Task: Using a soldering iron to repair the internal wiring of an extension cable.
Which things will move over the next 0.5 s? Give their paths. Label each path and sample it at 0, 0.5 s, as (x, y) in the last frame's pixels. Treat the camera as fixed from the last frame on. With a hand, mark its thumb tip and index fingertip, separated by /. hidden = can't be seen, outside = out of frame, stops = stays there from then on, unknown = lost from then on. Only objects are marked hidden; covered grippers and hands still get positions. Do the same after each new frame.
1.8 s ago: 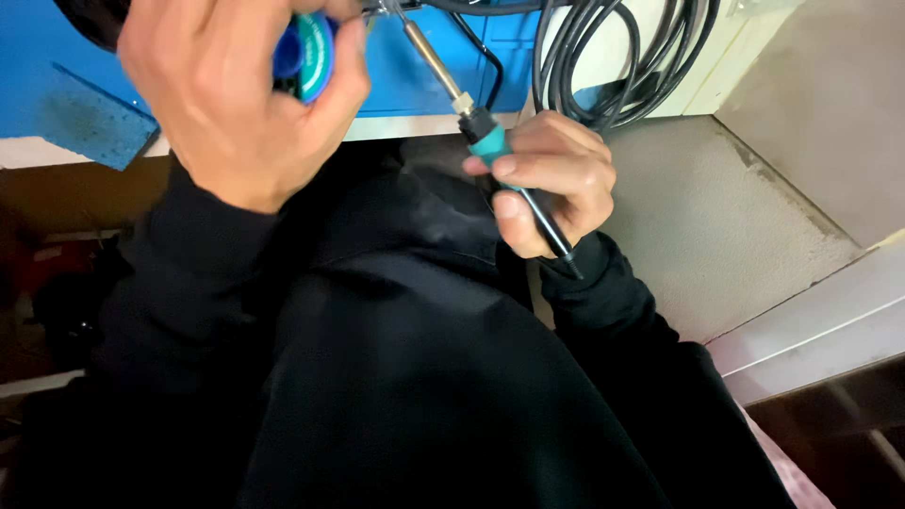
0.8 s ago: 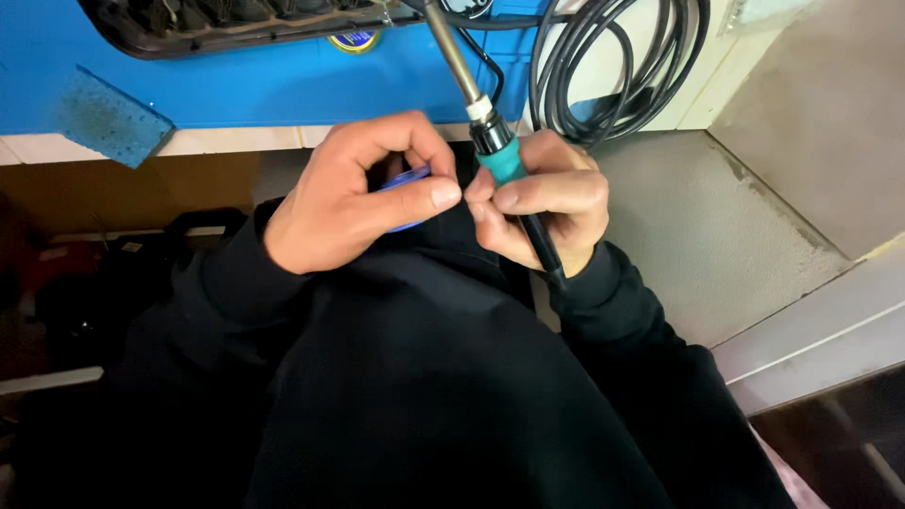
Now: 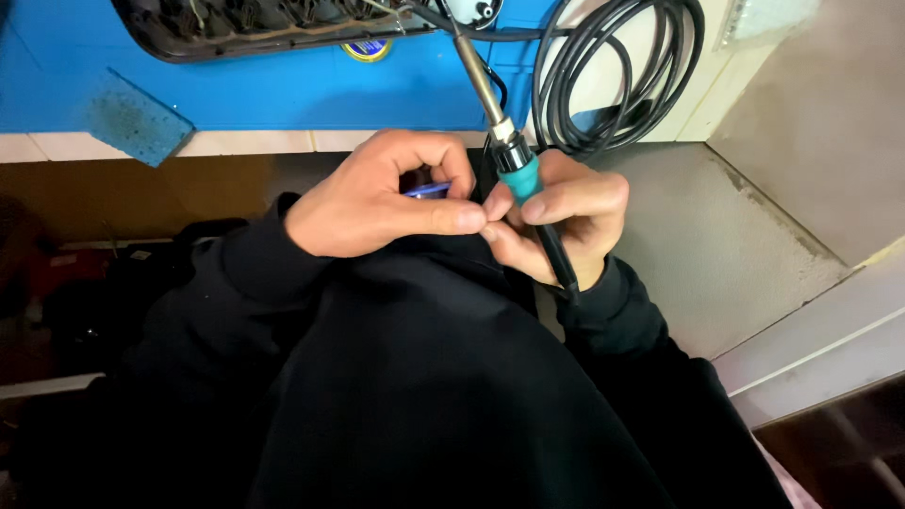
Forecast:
soldering iron with teal grip: (519, 173) (527, 152)
left hand: (483, 215)/(458, 215) (473, 193)/(456, 204)
right hand: (481, 233)/(524, 209) (486, 222)/(547, 200)

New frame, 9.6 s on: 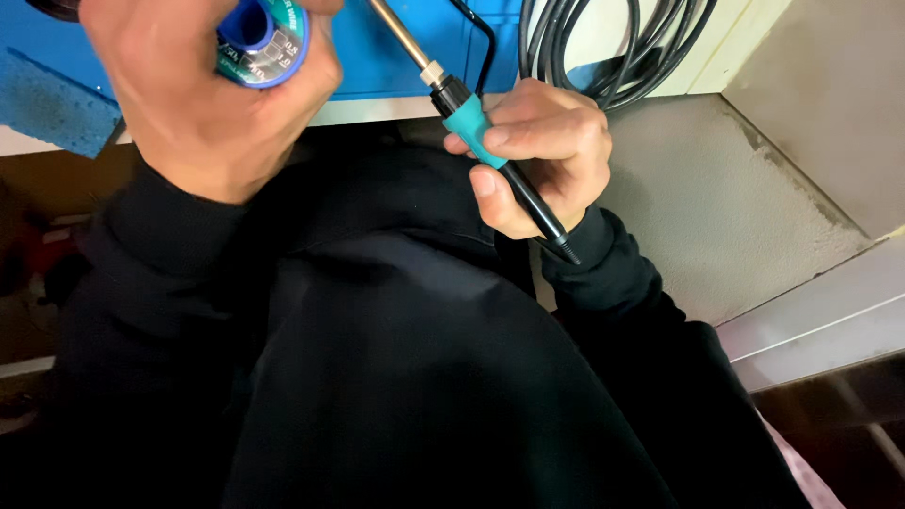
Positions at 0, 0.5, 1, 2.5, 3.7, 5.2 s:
soldering iron with teal grip: (470, 124) (466, 124) (468, 123) (463, 123) (462, 120) (515, 119)
blue solder wire spool: hidden hidden (276, 45) (320, 79) (320, 71) (161, 35)
right hand: (475, 170)/(498, 142) (476, 168)/(496, 140) (477, 169)/(498, 143) (473, 168)/(492, 141) (471, 166)/(492, 137) (518, 194)/(530, 151)

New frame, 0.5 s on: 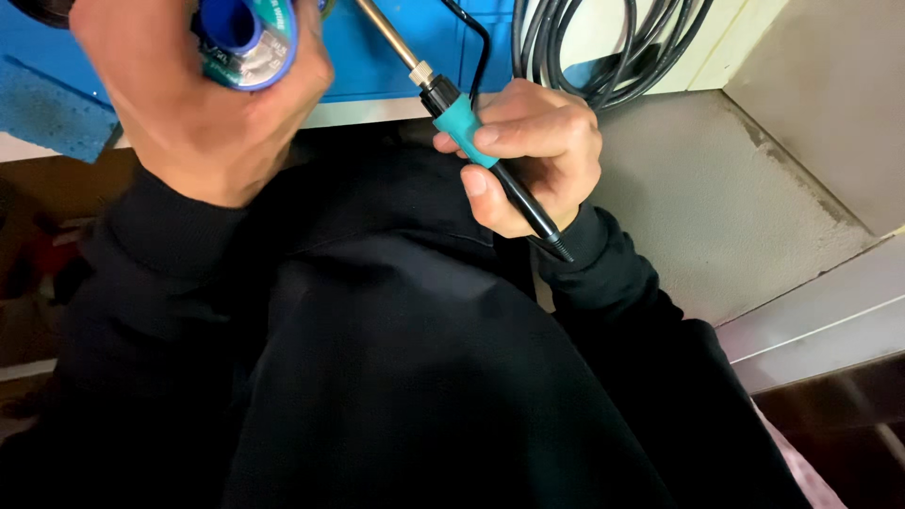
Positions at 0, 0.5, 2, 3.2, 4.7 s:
soldering iron with teal grip: (460, 124) (461, 123) (456, 124) (455, 121) (509, 118)
blue solder wire spool: hidden (269, 47) (314, 80) (313, 73) (151, 39)
right hand: (470, 169)/(489, 141) (472, 169)/(491, 143) (467, 168)/(486, 141) (465, 167)/(485, 137) (513, 195)/(524, 150)

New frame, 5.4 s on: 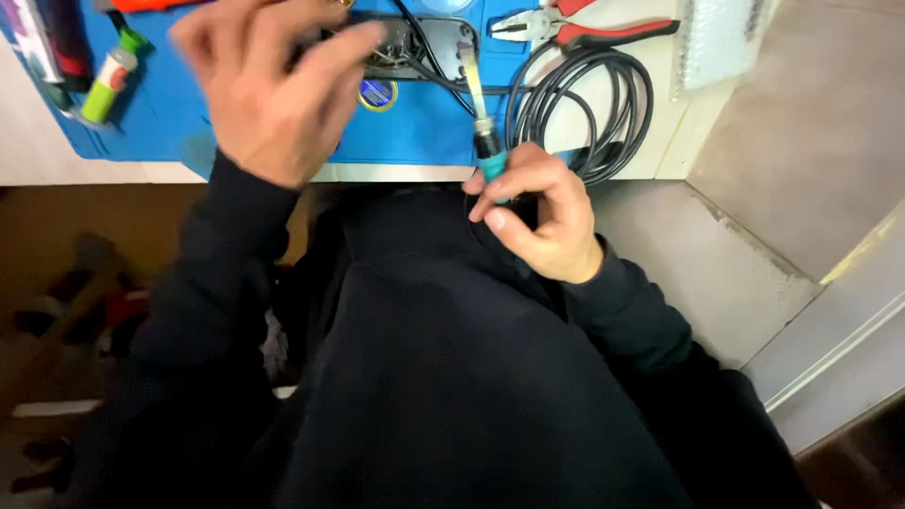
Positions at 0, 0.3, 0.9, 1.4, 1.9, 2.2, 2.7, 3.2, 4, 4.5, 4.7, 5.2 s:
soldering iron with teal grip: (492, 161) (532, 163) (477, 88) (493, 147) (454, 177) (450, 176) (448, 177) (446, 177) (490, 179) (536, 108) (532, 96) (505, 96)
thin greenish wire with stripped end: (385, 68) (385, 68) (396, 55) (407, 31) (416, 34) (418, 44) (417, 57) (419, 54) (407, 61) (400, 40) (395, 62) (386, 52)
left hand: (358, 28)/(358, 17) (397, 26)/(400, 10) (397, 46)/(378, 52) (400, 10)/(380, 50) (412, 25)/(392, 48) (399, 26)/(384, 60) (401, 37)/(382, 66) (401, 32)/(391, 62) (395, 23)/(387, 46) (398, 51)/(386, 24) (395, 50)/(375, 55) (378, 33)/(376, 46)
right hand: (495, 211)/(504, 192) (511, 188)/(537, 135) (432, 84)/(467, 56) (490, 152)/(508, 109) (440, 190)/(472, 172) (436, 187)/(469, 171) (434, 187)/(466, 174) (432, 185)/(466, 175) (479, 192)/(507, 169) (539, 117)/(545, 99) (534, 107)/(541, 86) (510, 103)/(512, 79)

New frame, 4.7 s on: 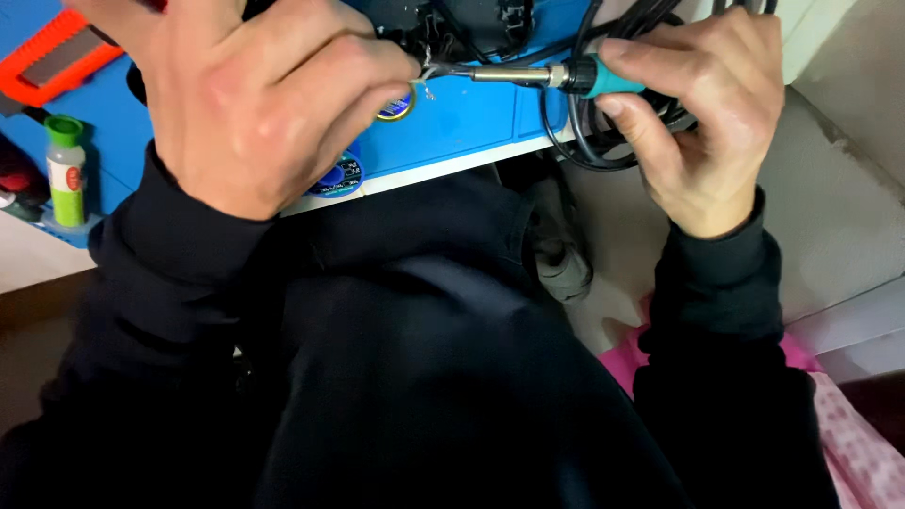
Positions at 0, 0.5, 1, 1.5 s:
soldering iron with teal grip: (605, 76) (566, 79) stops
left hand: (410, 43)/(385, 58) (390, 41)/(386, 50) (383, 43)/(387, 55) (403, 53)/(392, 49)
right hand: (611, 96)/(615, 56) (577, 92)/(574, 50) (586, 89)/(577, 60) (591, 104)/(581, 56)

